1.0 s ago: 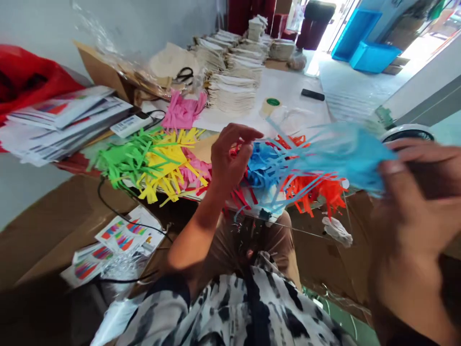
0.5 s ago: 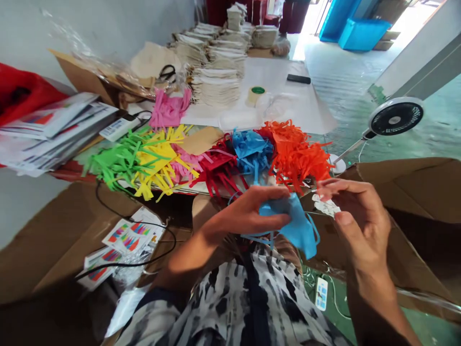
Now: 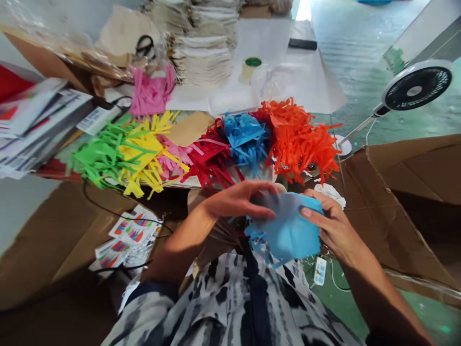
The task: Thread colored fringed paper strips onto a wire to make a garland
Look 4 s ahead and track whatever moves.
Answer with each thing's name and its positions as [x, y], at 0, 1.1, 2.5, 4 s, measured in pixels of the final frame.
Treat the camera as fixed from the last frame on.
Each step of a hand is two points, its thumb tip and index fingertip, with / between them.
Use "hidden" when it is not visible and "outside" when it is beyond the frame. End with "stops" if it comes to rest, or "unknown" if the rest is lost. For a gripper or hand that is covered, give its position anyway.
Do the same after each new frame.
light blue fringed paper sheet: [290, 227] [275, 191] [282, 189] [276, 189]
left hand: [279, 216]/[277, 204] [265, 202]/[270, 196] [270, 188]/[281, 180] [270, 194]/[268, 195]
right hand: [299, 209]/[300, 209] [291, 201]/[288, 201] [284, 188]/[290, 192] [287, 197]/[283, 193]

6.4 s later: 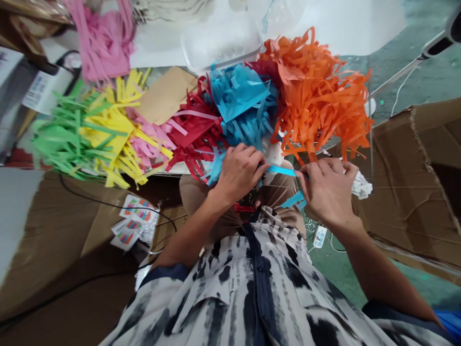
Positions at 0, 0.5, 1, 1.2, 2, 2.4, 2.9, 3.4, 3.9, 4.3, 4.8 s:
light blue fringed paper sheet: [281, 171] [284, 171] [291, 174] [286, 171] [282, 170] [283, 169] [279, 185] [291, 204] [253, 200] [260, 188] [254, 182]
left hand: [269, 165]/[261, 166] [277, 167]/[279, 171] [277, 172]/[276, 174] [277, 167]/[274, 169] [269, 163]/[270, 163] [269, 170]/[281, 171] [276, 188]/[279, 188] [303, 213]/[294, 215] [276, 178]/[268, 178] [275, 168]/[262, 170] [278, 159]/[264, 158]
right hand: [297, 172]/[302, 175] [294, 177]/[286, 175] [309, 185]/[302, 180] [296, 181]/[294, 175] [295, 171]/[298, 174] [298, 178]/[287, 172] [287, 188]/[282, 188] [301, 196]/[297, 208] [276, 162]/[272, 165] [273, 150]/[276, 158] [261, 142]/[267, 147]

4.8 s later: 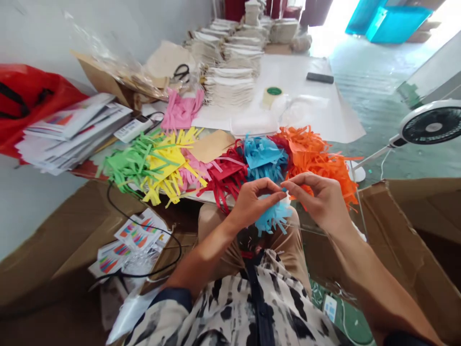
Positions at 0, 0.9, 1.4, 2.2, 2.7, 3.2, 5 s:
light blue fringed paper sheet: [275, 211] [254, 197] [245, 195] [258, 209] [263, 208] [271, 217] [318, 157]
left hand: [294, 197]/[282, 196] [252, 172]/[250, 176] [239, 170]/[239, 173] [272, 206]/[271, 207] [279, 209]/[272, 192] [287, 220]/[283, 228] [256, 180]/[257, 184]
right hand: [283, 185]/[285, 189] [260, 131]/[258, 130] [259, 123]/[257, 122] [269, 206]/[275, 202] [274, 205]/[279, 201] [289, 216]/[290, 220] [284, 265]/[282, 265]

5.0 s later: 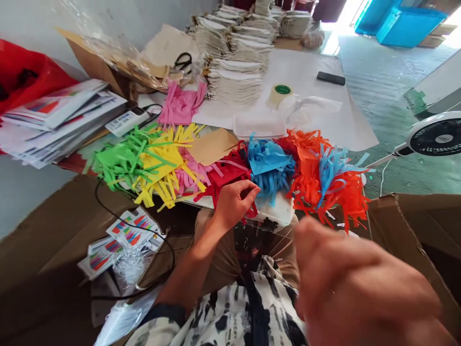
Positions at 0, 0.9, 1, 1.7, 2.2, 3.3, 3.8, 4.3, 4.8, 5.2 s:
light blue fringed paper sheet: [268, 159] [259, 163] [260, 162] [264, 159] [267, 157] [293, 153] [372, 101] [372, 215] [347, 277] [332, 302]
left hand: [260, 189]/[260, 193] [252, 163]/[257, 160] [254, 164]/[259, 160] [254, 166]/[266, 156] [262, 167]/[266, 162] [260, 164]/[260, 164] [257, 163]/[258, 163] [338, 222]/[337, 204] [367, 288]/[334, 253] [333, 308]/[318, 297]
right hand: [306, 332]/[301, 327] [267, 162]/[267, 163] [267, 161]/[267, 162] [274, 153]/[272, 154] [276, 153]/[274, 154] [316, 134]/[313, 134] [452, 58]/[423, 64] [419, 232]/[438, 232] [369, 275]/[382, 285] [373, 317]/[364, 248]

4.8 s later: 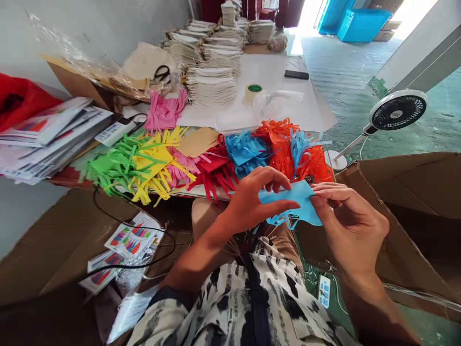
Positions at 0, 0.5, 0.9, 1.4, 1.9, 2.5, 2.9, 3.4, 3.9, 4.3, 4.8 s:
light blue fringed paper sheet: [295, 202] [290, 224] [280, 217] [279, 195] [278, 197] [273, 196] [274, 195] [274, 195] [274, 195] [268, 192] [278, 195]
left hand: [306, 204]/[288, 192] [293, 230]/[282, 225] [273, 207]/[271, 192] [283, 219]/[285, 198] [267, 210]/[275, 204] [262, 190]/[260, 194] [262, 188]/[259, 192] [262, 188]/[258, 191] [261, 189]/[259, 191] [246, 179]/[255, 174] [280, 212]/[284, 202]
right hand: [311, 199]/[313, 198] [318, 227]/[311, 187] [294, 202]/[300, 210] [288, 188]/[290, 185] [292, 212]/[285, 208] [285, 192]/[290, 197] [283, 189]/[291, 196] [283, 187]/[292, 197] [282, 187]/[291, 198] [282, 187]/[291, 197] [303, 190]/[297, 185]

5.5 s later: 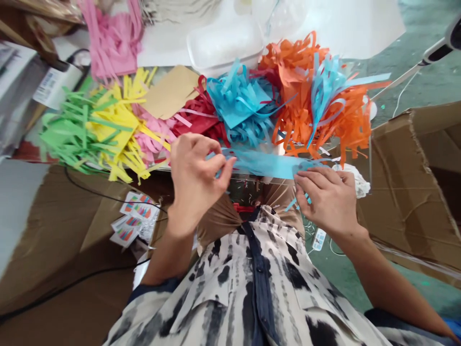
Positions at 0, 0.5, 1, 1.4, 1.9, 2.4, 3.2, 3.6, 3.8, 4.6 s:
light blue fringed paper sheet: [270, 165] [281, 173] [277, 170] [276, 170] [280, 168] [281, 169] [283, 169] [282, 178] [281, 178] [279, 175]
left hand: [243, 164]/[236, 171] [272, 184]/[280, 178] [262, 168]/[256, 170] [260, 165]/[254, 166] [269, 172]/[277, 173] [260, 177]/[275, 176] [275, 170]/[276, 169] [271, 182]/[276, 180] [271, 181]/[272, 181] [262, 169]/[257, 170]
right hand: [299, 186]/[293, 179] [290, 186]/[289, 176] [295, 173]/[298, 174] [294, 170]/[300, 172] [299, 177]/[288, 173] [294, 184]/[287, 177] [294, 176]/[289, 175] [290, 186]/[288, 182] [295, 184]/[291, 183] [297, 178]/[300, 179]

